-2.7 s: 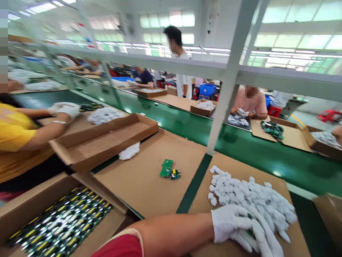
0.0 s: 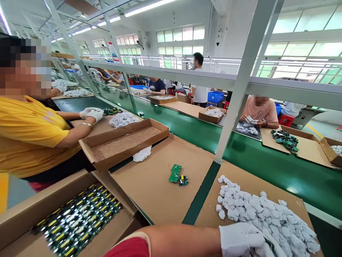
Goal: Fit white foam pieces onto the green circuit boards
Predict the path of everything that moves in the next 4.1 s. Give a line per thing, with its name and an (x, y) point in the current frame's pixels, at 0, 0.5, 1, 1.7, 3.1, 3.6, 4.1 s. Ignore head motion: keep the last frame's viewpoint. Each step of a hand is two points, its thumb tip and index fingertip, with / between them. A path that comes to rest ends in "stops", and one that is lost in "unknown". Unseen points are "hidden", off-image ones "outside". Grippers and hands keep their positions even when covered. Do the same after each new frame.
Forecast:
green circuit board with yellow parts: (269, 244) (267, 241) (266, 237) hidden (209, 151) stops
green circuit board with yellow parts: (183, 181) (183, 181) (183, 181) hidden (249, 235) (260, 252) outside
white foam piece: hidden hidden (264, 245) hidden hidden (209, 147) (209, 147)
left hand: (269, 250)/outside (269, 250)/(273, 256) outside (242, 165)/(241, 158) outside/(260, 240) unknown

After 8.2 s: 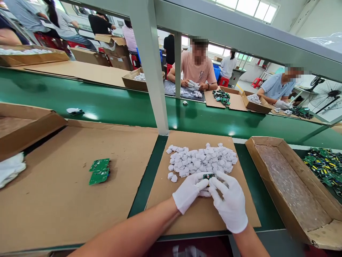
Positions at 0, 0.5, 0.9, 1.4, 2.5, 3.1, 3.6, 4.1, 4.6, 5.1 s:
green circuit board with yellow parts: (208, 176) (208, 178) (209, 179) (211, 180) (214, 180) (212, 185) (209, 184) (209, 178) stops
left hand: (213, 181)/(217, 179) (215, 183)/(214, 185) (216, 183)/(214, 187) (215, 181)/(216, 186) (213, 180)/(215, 184) (211, 184)/(216, 184) (212, 184)/(213, 185) (215, 182)/(219, 181) (212, 178)/(218, 180) (218, 185)/(220, 183)
right hand: (215, 185)/(212, 179) (211, 184)/(208, 180) (207, 191)/(213, 174) (210, 182)/(210, 169) (210, 183)/(209, 167) (212, 183)/(211, 169) (210, 180)/(207, 167) (212, 177)/(209, 167) (210, 180)/(208, 169) (213, 179)/(209, 169)

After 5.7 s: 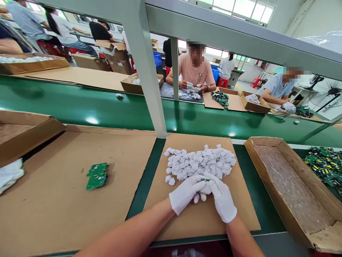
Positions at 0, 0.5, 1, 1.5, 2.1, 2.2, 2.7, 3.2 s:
green circuit board with yellow parts: (206, 181) (207, 179) (211, 181) (204, 174) (181, 127) (182, 126) hidden hidden
white foam piece: (206, 188) (207, 185) (208, 186) (203, 180) (182, 130) (184, 128) hidden hidden
left hand: (209, 181)/(209, 189) (210, 181)/(211, 188) (209, 181)/(211, 190) (207, 178)/(205, 175) (185, 128)/(180, 123) (185, 126)/(181, 122) (178, 134)/(178, 122) unknown
right hand: (210, 180)/(204, 173) (209, 182)/(205, 170) (208, 183)/(205, 171) (232, 170)/(228, 162) (226, 172)/(225, 165) (225, 173)/(226, 166) (227, 168)/(228, 167) (244, 160)/(238, 161)

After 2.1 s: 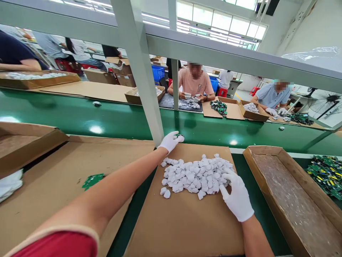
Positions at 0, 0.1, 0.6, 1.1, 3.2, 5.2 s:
green circuit board with yellow parts: (91, 186) (91, 186) hidden hidden (75, 191) hidden
left hand: (184, 137)/(179, 132) (184, 136)/(181, 132) (177, 144)/(177, 132) unknown
right hand: (224, 184)/(223, 176) (223, 185)/(224, 177) (226, 180)/(227, 178) (243, 171)/(237, 172) (230, 182)/(231, 176) (230, 208)/(227, 202)

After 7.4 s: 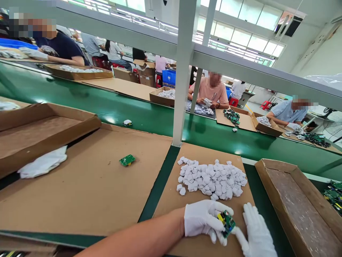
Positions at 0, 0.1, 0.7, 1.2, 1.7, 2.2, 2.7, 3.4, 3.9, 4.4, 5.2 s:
green circuit board with yellow parts: (226, 223) (227, 219) (228, 223) (230, 215) (231, 206) (212, 172) (211, 173) (211, 174) (210, 176) (213, 178) (216, 181)
white foam piece: hidden hidden hidden (249, 177) (244, 181) (227, 175) (217, 178) (214, 180) (211, 183) (213, 184) (217, 187)
right hand: (237, 227)/(242, 205) (234, 229)/(237, 206) (252, 211)/(247, 199) (255, 175)/(242, 173) (245, 179)/(239, 175) (229, 176)/(228, 165) (218, 184)/(217, 178) (214, 181)/(212, 176) (214, 181)/(210, 176) (214, 185)/(224, 165) (217, 180)/(210, 172)

